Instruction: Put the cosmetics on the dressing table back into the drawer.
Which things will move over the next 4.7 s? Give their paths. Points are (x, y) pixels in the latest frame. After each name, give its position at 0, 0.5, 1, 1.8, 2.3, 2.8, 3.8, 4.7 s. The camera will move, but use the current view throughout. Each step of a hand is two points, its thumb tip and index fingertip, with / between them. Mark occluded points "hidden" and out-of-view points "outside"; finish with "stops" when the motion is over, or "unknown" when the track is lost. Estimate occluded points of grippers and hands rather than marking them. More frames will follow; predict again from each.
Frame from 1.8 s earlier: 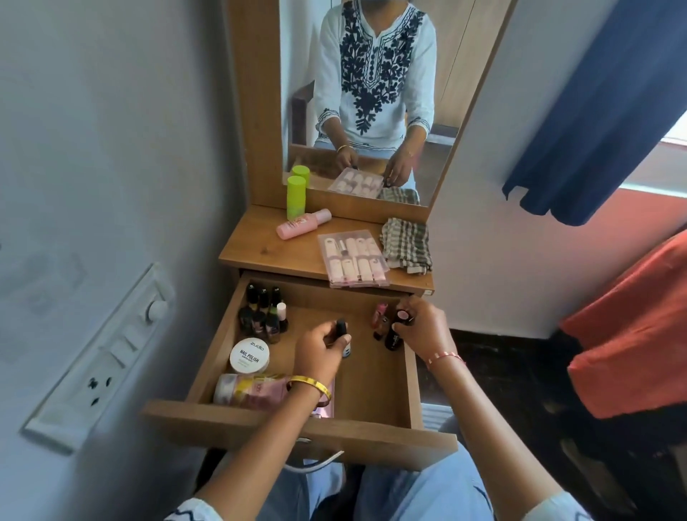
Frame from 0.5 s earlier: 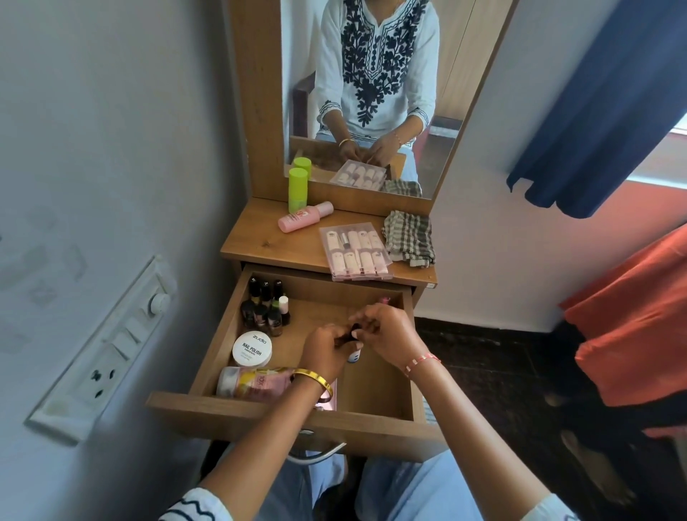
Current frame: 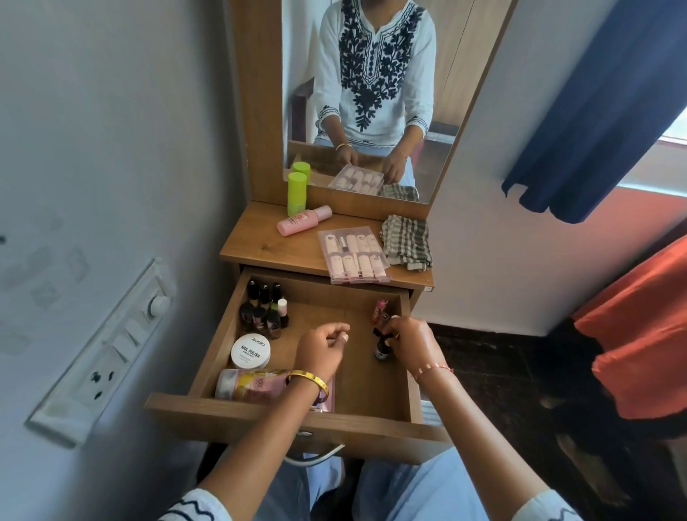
black lipstick with pink top: hidden hidden (391, 331) (386, 324) (386, 320) (390, 317) stops
left hand: (344, 332)/(349, 326) (343, 332)/(351, 328) (343, 335)/(352, 330) (344, 333)/(353, 329) (345, 332)/(353, 326) (344, 333)/(353, 328) (343, 334)/(352, 330) (330, 265)/(326, 263)
right hand: (391, 336)/(383, 330) (392, 335)/(384, 329) (402, 315)/(400, 311) (393, 314)/(390, 307) (394, 312)/(391, 297) (399, 311)/(397, 302) (391, 310)/(393, 300) (375, 256)/(384, 264)

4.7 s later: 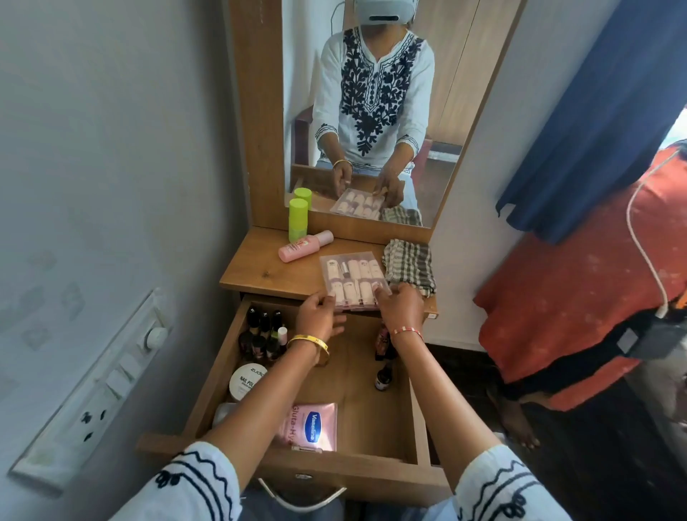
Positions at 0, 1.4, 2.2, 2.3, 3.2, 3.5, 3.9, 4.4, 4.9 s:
clear plastic case of press-on nails: (354, 280) (339, 316) (326, 351) (325, 353) (323, 360) stops
left hand: (332, 293)/(327, 290) (317, 311)/(330, 310) (282, 338)/(315, 333) (281, 338)/(318, 334) (289, 342)/(320, 345) (297, 346)/(321, 353) (295, 347)/(320, 353) (294, 343)/(320, 349) (289, 342)/(315, 347)
right hand: (377, 283)/(387, 291) (370, 321)/(365, 321) (354, 360)/(355, 342) (350, 364)/(357, 339) (351, 362)/(342, 375) (349, 366)/(343, 377) (329, 379)/(338, 370) (343, 369)/(341, 370) (355, 370)/(351, 377)

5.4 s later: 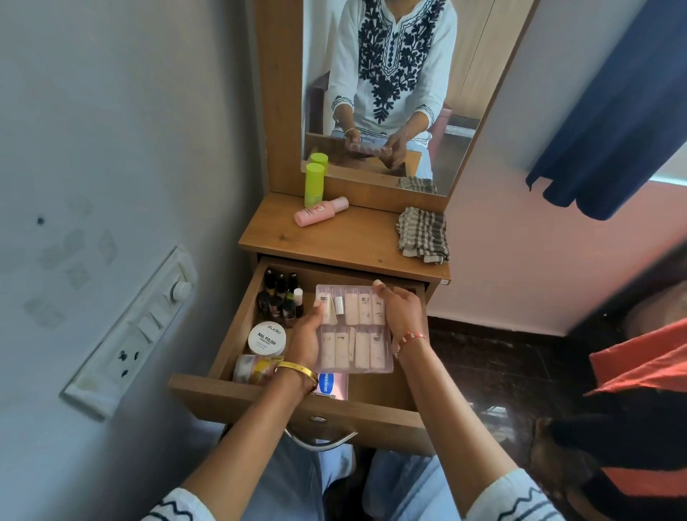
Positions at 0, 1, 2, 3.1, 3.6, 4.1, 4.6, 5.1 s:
clear plastic case of press-on nails: (353, 328) (351, 342) (339, 326) (336, 324) (337, 322) (339, 328) stops
left hand: (317, 301)/(340, 310) (302, 295)/(318, 323) (307, 325)/(316, 331) (306, 322)/(310, 313) (313, 320)/(317, 309) (303, 256)/(310, 248) (298, 213)/(292, 198) (314, 221)/(305, 212)
right hand: (375, 280)/(372, 293) (363, 290)/(364, 311) (361, 329)/(357, 332) (358, 332)/(360, 330) (355, 331)/(356, 317) (338, 264)/(338, 250) (336, 198)/(335, 187) (318, 190)/(314, 162)

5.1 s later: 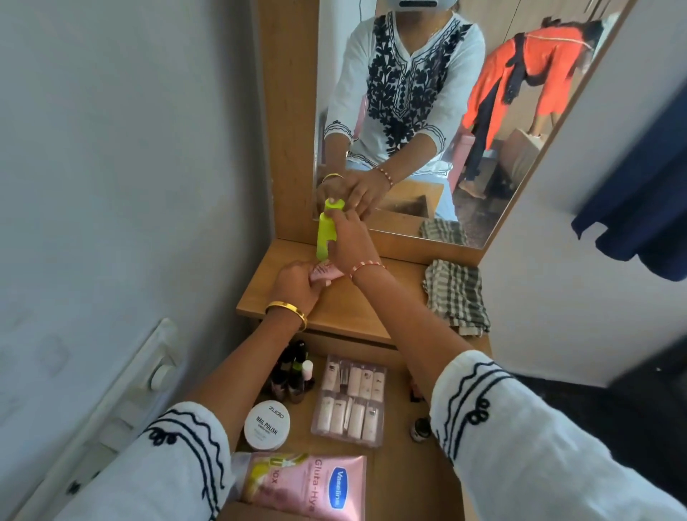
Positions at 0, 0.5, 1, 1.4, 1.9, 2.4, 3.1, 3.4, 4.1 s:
pink bottle: (327, 272) (334, 283) (374, 394) (366, 414) (365, 421) (367, 424) (373, 411) (371, 420) (383, 456)
lime green bottle: (326, 235) (339, 245) (388, 319) (443, 417) (429, 469) (422, 462) (417, 487) (417, 487) hidden
left hand: (326, 278)/(316, 266) (321, 292)/(315, 267) (350, 407)/(351, 372) (340, 429)/(343, 391) (337, 431)/(339, 392) (341, 433)/(343, 394) (358, 430)/(347, 390) (368, 435)/(361, 408) (348, 419)/(352, 416)
right hand: (332, 243)/(328, 211) (340, 241)/(346, 220) (403, 303)/(409, 299) (449, 388)/(460, 378) (428, 458)/(424, 421) (419, 449)/(419, 406) (393, 402)/(410, 390) (387, 399)/(403, 392) (378, 457)/(379, 434)

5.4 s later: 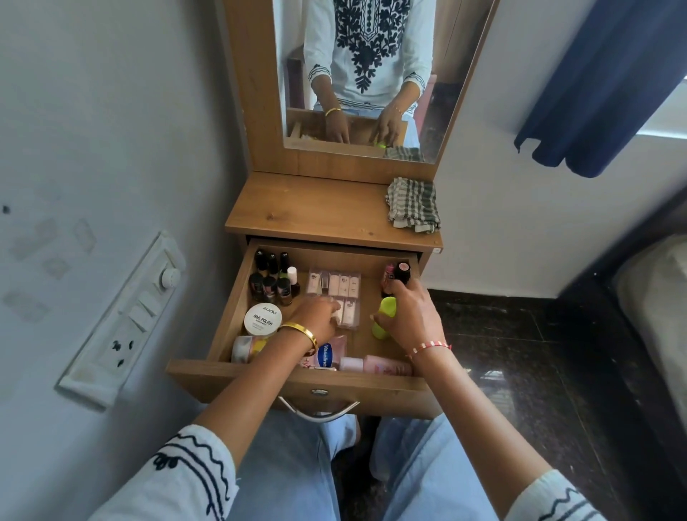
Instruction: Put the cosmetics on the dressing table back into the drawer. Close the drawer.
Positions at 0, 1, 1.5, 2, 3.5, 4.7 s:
wooden drawer: (322, 335) (322, 335) (322, 335) (322, 335) (326, 323) (330, 294)
lime green bottle: (384, 318) (397, 322) (396, 326) stops
left hand: (332, 316)/(339, 300) (338, 326)/(346, 307) (335, 317)/(340, 304) (313, 331)/(319, 315) (263, 361)/(242, 349) (271, 302)/(279, 311)
right hand: (375, 312)/(389, 289) (411, 316)/(399, 296) (388, 317)/(397, 294) (345, 359)/(340, 348) (348, 364)/(356, 382) (372, 312)/(370, 325)

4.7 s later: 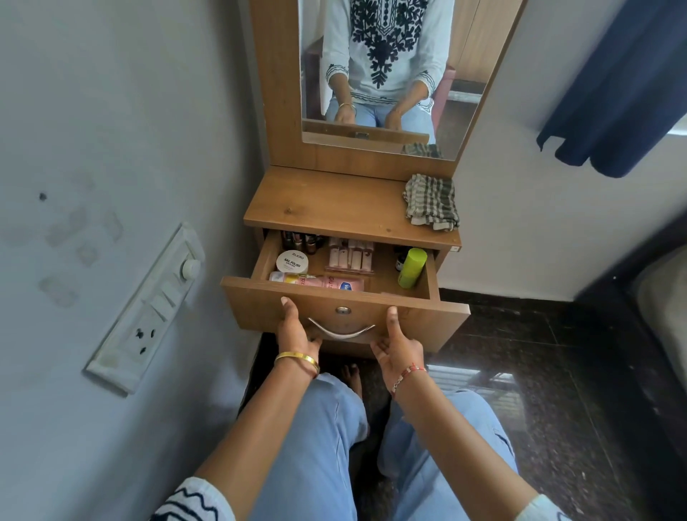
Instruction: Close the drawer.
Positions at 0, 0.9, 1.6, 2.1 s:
wooden drawer: (346, 290) (350, 260) stops
left hand: (288, 295)/(294, 305) (303, 247)/(314, 253) (310, 238)/(321, 245) (337, 239)/(347, 238)
right hand: (388, 309)/(385, 322) (390, 248)/(398, 267) (392, 244)/(400, 264) (429, 231)/(434, 234)

